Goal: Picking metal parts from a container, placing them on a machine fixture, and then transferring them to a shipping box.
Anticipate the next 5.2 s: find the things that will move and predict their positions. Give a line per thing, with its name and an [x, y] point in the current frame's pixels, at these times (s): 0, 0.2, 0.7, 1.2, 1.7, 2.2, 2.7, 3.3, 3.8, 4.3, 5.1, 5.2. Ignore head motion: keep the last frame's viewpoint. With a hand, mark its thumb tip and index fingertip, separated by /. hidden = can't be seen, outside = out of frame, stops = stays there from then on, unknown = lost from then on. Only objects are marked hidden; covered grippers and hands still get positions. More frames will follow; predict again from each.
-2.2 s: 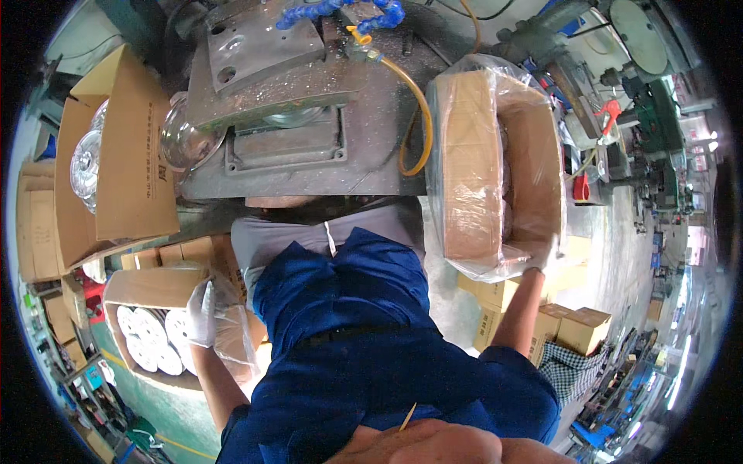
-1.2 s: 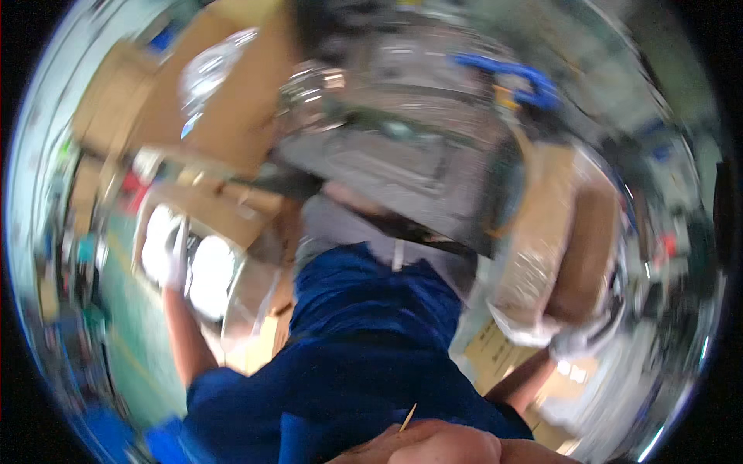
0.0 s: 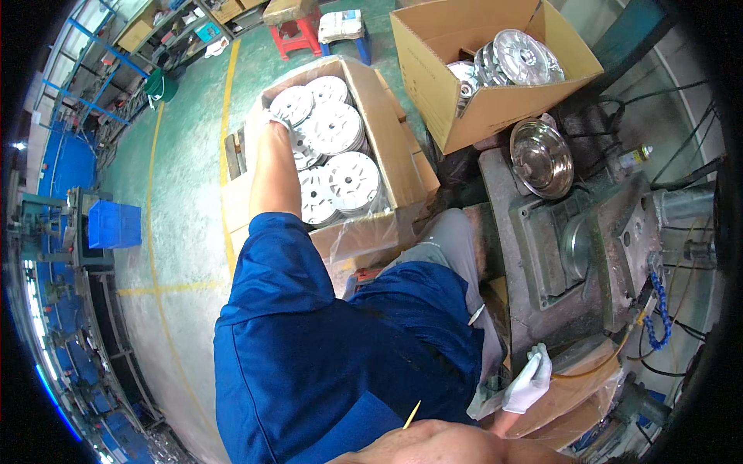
round silver metal disc: [291, 106] [288, 106] [455, 165] [543, 291] [604, 222] [618, 207] [623, 213] [620, 204] stops
left hand: [271, 95]/[278, 90] [281, 96]/[289, 91] [436, 192]/[436, 185] [560, 302]/[575, 252] [621, 224]/[614, 192] [636, 218]/[626, 165] [640, 220]/[622, 175] [635, 207]/[617, 170] [634, 208]/[617, 175] [634, 208]/[615, 173] [629, 200]/[617, 173] [630, 200]/[617, 172]
right hand: [539, 357]/[541, 347] [535, 357]/[539, 347] [511, 316]/[522, 281] [545, 313]/[550, 294] [505, 334]/[502, 320] [496, 344]/[492, 336] [483, 339]/[485, 333] [479, 342]/[484, 337] [476, 336]/[481, 330] [477, 334]/[483, 328] [479, 338]/[486, 331] [480, 340]/[488, 333]

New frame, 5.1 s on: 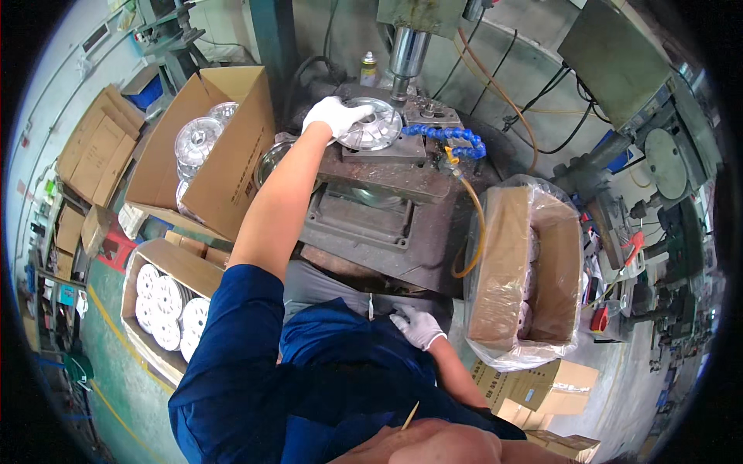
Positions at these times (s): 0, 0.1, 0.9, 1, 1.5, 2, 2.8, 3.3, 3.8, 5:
round silver metal disc: [368, 124] [367, 124] [335, 130] [279, 159] [450, 313] [519, 242] hidden hidden hidden hidden
round silver metal disc: hidden hidden hidden hidden hidden hidden hidden [173, 296] [164, 297] [351, 164]
left hand: [364, 113]/[342, 109] [364, 112]/[341, 109] [314, 121]/[312, 115] [284, 144]/[295, 141] [352, 265]/[355, 275] [298, 254]/[298, 270] [210, 282]/[210, 275] [151, 320]/[159, 323] [150, 297]/[147, 291] [355, 151]/[340, 143]
right hand: [393, 317]/[398, 305] [395, 318]/[400, 305] [399, 322]/[405, 309] [397, 322]/[404, 300] [470, 316]/[475, 299] [530, 244]/[530, 251] [515, 229]/[516, 231] [488, 289]/[477, 281] [453, 284]/[443, 276] [398, 227]/[388, 216]

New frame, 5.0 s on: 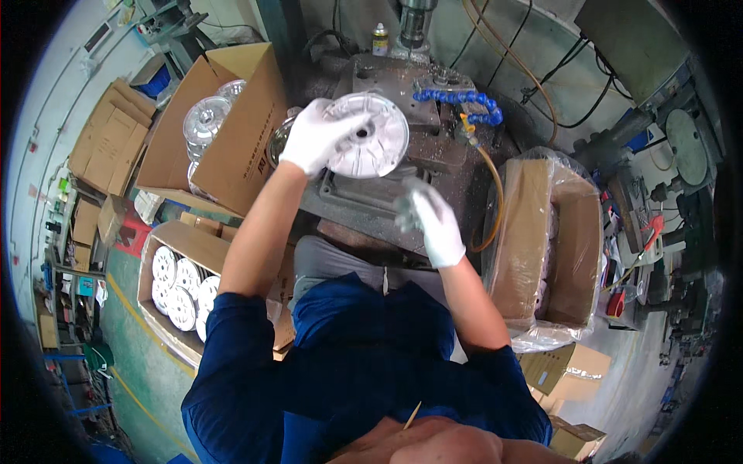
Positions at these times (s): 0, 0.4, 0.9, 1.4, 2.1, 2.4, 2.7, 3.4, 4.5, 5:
round silver metal disc: [363, 135] [376, 94] [379, 97] [377, 98] [380, 95] [383, 96] [385, 96] [383, 94] [352, 96] [387, 281]
left hand: [366, 119]/[351, 113] [380, 77]/[361, 71] [377, 79]/[353, 88] [376, 80]/[350, 82] [376, 80]/[352, 82] [378, 80]/[353, 81] [376, 82]/[352, 82] [378, 79]/[350, 80] [321, 76]/[314, 80] [383, 237]/[384, 232]
right hand: [412, 197]/[402, 187] [420, 273]/[413, 268] [427, 270]/[421, 264] [429, 276]/[425, 269] [419, 279]/[420, 270] [411, 284]/[419, 277] unknown

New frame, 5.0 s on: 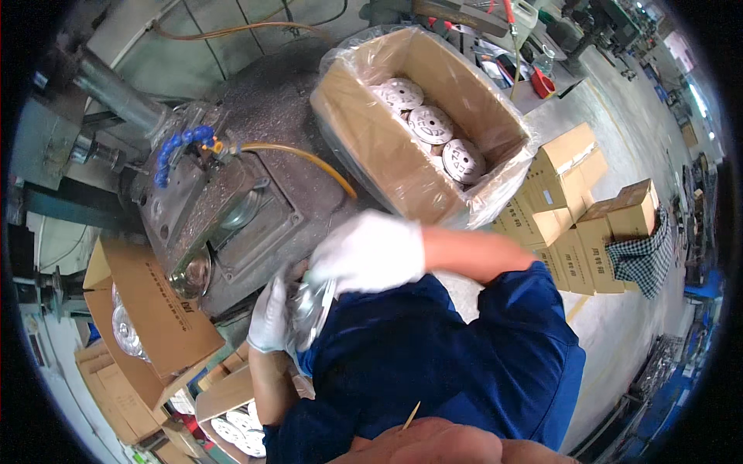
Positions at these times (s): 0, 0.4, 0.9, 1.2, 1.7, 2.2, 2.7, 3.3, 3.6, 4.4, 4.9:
round silver metal disc: [311, 305] [417, 116] [407, 116] hidden hidden hidden hidden hidden hidden hidden hidden
round silver metal disc: hidden hidden hidden hidden [237, 424] [227, 426] [263, 342] [173, 243] [163, 196] [172, 190] [172, 187]
left hand: [269, 285]/[276, 270] [242, 347]/[254, 352] [233, 415]/[241, 418] [249, 419]/[251, 414] [241, 450]/[247, 442] [229, 439]/[232, 435] [244, 376]/[217, 358] [158, 236]/[145, 237] [146, 188]/[140, 194] [158, 188]/[155, 201] [157, 189]/[153, 202]
right hand: [340, 287]/[321, 273] [427, 108]/[424, 104] [407, 128]/[409, 119] [409, 58]/[403, 51] [409, 94]/[409, 89] [344, 172]/[342, 159] [247, 296]/[243, 307] [317, 253]/[306, 235] [353, 260]/[348, 259] [356, 257]/[353, 249] [350, 264]/[350, 252]

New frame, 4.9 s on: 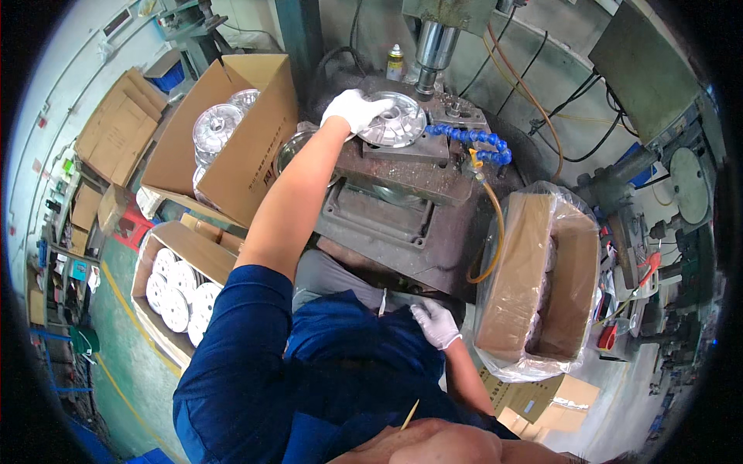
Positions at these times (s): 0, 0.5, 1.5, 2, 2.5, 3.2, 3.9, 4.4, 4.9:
round silver metal disc: [391, 119] [394, 121] [392, 119] [357, 123] [405, 306] [507, 324] hidden hidden hidden
left hand: [387, 107]/[363, 104] [391, 107]/[365, 103] [392, 106]/[366, 101] [350, 107]/[337, 106] [386, 270]/[399, 281] [299, 241]/[302, 252] [216, 260]/[223, 260] [164, 310]/[170, 319] [165, 311]/[168, 301]
right hand: [413, 308]/[417, 301] [410, 308]/[415, 301] [416, 311]/[421, 303] [421, 321]/[427, 311] [461, 318]/[467, 296] [507, 316]/[507, 314] [538, 332]/[545, 325] [483, 312]/[481, 307] [465, 313]/[467, 302]

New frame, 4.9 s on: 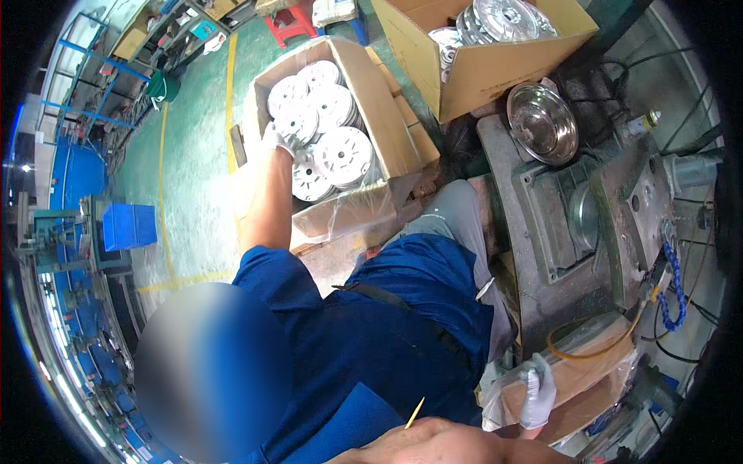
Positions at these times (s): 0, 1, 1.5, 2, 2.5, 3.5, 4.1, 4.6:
round silver metal disc: [296, 124] [554, 287] [618, 187] [634, 175] [627, 174] [631, 174] [635, 170] [630, 151]
left hand: [276, 119]/[286, 111] [525, 277]/[581, 235] [635, 182]/[626, 147] [648, 176]/[626, 139] [641, 169]/[618, 139] [641, 166]/[624, 137] [648, 166]/[625, 138] [650, 156]/[626, 128]
right hand: [534, 369]/[537, 358] [570, 309]/[569, 287] [540, 318]/[535, 302] [500, 332]/[496, 321] [501, 326]/[495, 323] [489, 316]/[493, 311] [572, 425]/[605, 422] [548, 427]/[574, 413]

